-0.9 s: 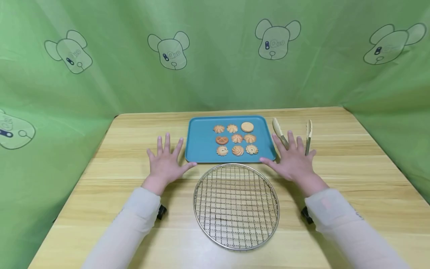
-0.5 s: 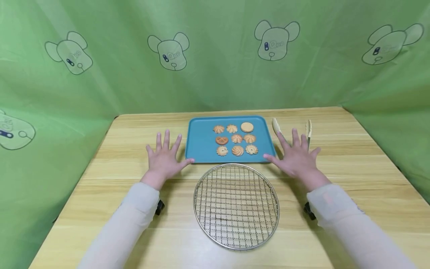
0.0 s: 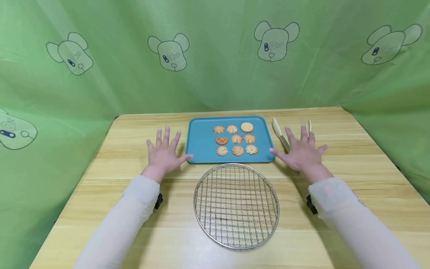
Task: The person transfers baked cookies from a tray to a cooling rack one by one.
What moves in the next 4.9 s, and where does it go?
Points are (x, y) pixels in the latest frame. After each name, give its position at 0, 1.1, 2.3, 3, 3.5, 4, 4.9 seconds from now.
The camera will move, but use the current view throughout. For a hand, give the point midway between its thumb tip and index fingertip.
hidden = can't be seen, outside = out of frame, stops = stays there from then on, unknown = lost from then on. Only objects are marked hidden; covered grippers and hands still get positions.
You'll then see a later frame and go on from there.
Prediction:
left hand: (197, 142) (202, 140) (205, 146) (205, 147) unknown
right hand: (288, 137) (303, 134) (305, 137) (304, 140) (305, 144) (308, 142) (311, 137)

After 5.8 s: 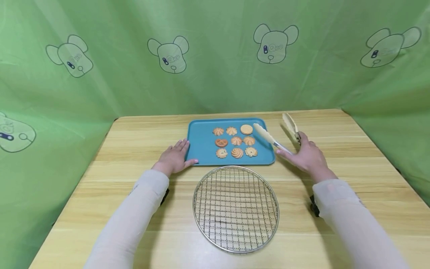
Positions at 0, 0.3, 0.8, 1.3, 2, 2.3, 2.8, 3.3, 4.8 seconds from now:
cream-tipped metal tongs: (275, 144) (274, 146) (270, 150) (270, 152) (273, 158) (277, 160) (278, 159) (278, 159) (280, 155)
right hand: (299, 139) (297, 141) (291, 142) (290, 143) (293, 149) (295, 152) stops

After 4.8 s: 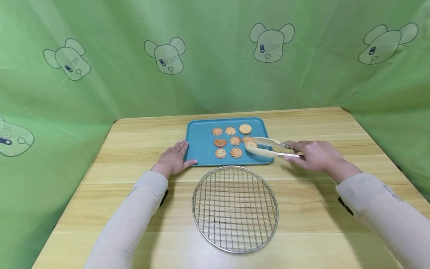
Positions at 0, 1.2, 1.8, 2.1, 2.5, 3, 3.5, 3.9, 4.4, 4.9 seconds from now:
cream-tipped metal tongs: (278, 155) (274, 174) (272, 187) (271, 195) (270, 202) (270, 211) (271, 217) (271, 219) (272, 220) (271, 215)
scalloped cookie with dark center: (251, 146) (241, 168) (236, 184) (235, 193) (232, 205) (232, 219) (234, 227) (235, 230) stops
right hand: (295, 150) (290, 168) (286, 180) (285, 185) (281, 193) (279, 200) (280, 206) (280, 207) (281, 206) (279, 198)

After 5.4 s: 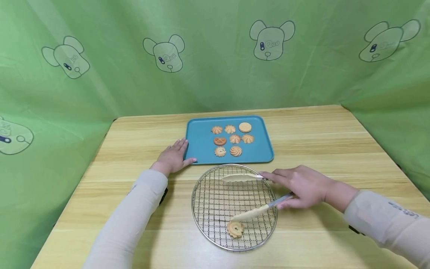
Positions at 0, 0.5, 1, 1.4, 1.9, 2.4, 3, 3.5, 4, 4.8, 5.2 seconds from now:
cream-tipped metal tongs: (269, 205) (266, 195) (263, 181) (262, 173) (260, 166) (260, 162) (260, 160) (258, 159) (257, 159) (259, 158) (261, 158)
right hand: (278, 188) (277, 177) (278, 166) (280, 160) (279, 154) stops

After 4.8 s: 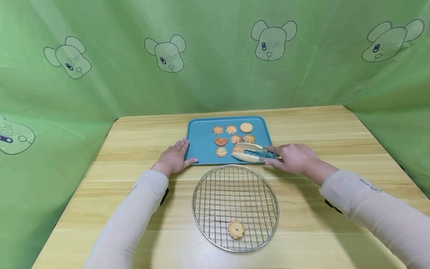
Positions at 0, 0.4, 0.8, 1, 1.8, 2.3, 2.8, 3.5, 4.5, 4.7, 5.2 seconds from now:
cream-tipped metal tongs: (260, 159) (262, 158) (260, 159) (258, 162) (252, 178) (247, 191) (245, 201) (247, 210) (248, 208) (247, 205) (245, 198)
swirl cookie: (238, 151) (239, 149) (235, 150) (233, 153) (222, 172) (216, 188) (213, 203) (214, 217) stops
right hand: (276, 154) (278, 153) (276, 154) (275, 156) (267, 172) (261, 183) (258, 192) (258, 199) (258, 196) (257, 192) (256, 182)

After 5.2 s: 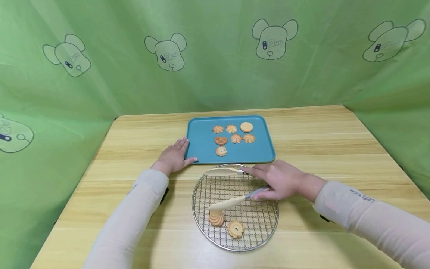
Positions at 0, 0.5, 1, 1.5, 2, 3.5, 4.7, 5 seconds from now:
cream-tipped metal tongs: (246, 197) (242, 186) (239, 176) (239, 165) (241, 160) (242, 159) (254, 163) (258, 170)
scalloped cookie with dark center: (222, 151) (222, 151) (222, 151) (222, 151) (222, 151) (221, 151) (226, 155) (227, 163)
right hand: (257, 181) (257, 171) (257, 162) (258, 156) (258, 152) (259, 152) (270, 157) (274, 163)

